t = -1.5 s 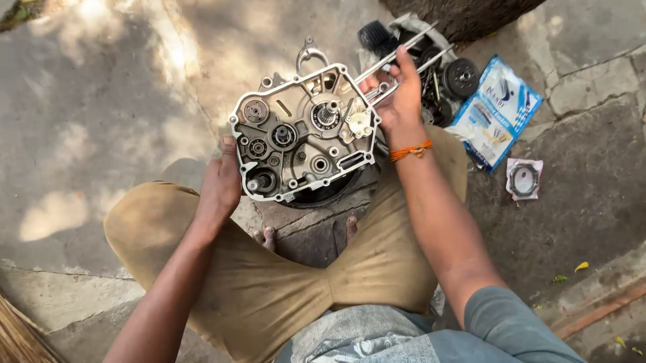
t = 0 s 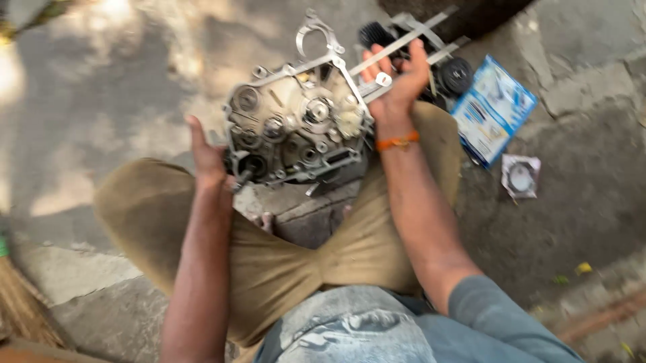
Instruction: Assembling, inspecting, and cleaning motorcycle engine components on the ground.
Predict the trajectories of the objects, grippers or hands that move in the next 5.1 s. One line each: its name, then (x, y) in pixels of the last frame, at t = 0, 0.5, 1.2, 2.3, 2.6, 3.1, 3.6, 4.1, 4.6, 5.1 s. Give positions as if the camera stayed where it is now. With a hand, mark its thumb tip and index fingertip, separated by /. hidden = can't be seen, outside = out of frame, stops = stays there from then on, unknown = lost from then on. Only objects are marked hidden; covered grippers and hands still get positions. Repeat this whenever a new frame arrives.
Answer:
motorcycle engine crankcase with long studs: (296, 123) (304, 117) (291, 148) (303, 122) (316, 125) (314, 122) (315, 120) (314, 122) (317, 120) (311, 121)
left hand: (189, 112)/(237, 114) (209, 138)/(250, 128) (219, 128)/(236, 111) (201, 120)/(223, 102) (210, 117)/(238, 107) (221, 115)/(243, 113) (227, 114)/(244, 102) (222, 116)/(244, 124) (227, 126)/(242, 113) (223, 129)/(225, 139)
right hand: (425, 39)/(404, 58) (499, 31)/(446, 29) (592, 212)/(475, 132) (467, 76)/(478, 42) (448, 94)/(451, 59) (430, 90)/(422, 64) (428, 81)/(407, 64) (425, 80)/(406, 63) (428, 78)/(404, 56) (421, 77)/(401, 60)

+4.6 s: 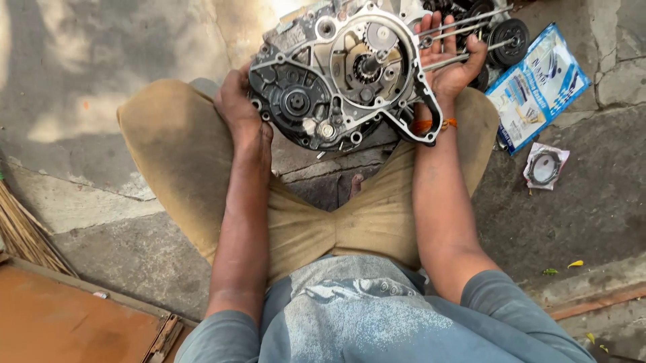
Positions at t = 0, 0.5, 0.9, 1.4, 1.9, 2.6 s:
motorcycle engine crankcase with long studs: (338, 79) (332, 79) (333, 73) (345, 71) (311, 76) (326, 71)
left hand: (238, 73)/(256, 60) (233, 75)/(235, 88) (236, 59)/(243, 66) outside (304, 18)/(273, 35) (344, 4)/(316, 15)
right hand: (473, 44)/(449, 12) (465, 41)/(445, 17) (470, 40)/(449, 42) (435, 135)/(438, 127) (330, 137)/(326, 123) (335, 136)/(327, 122)

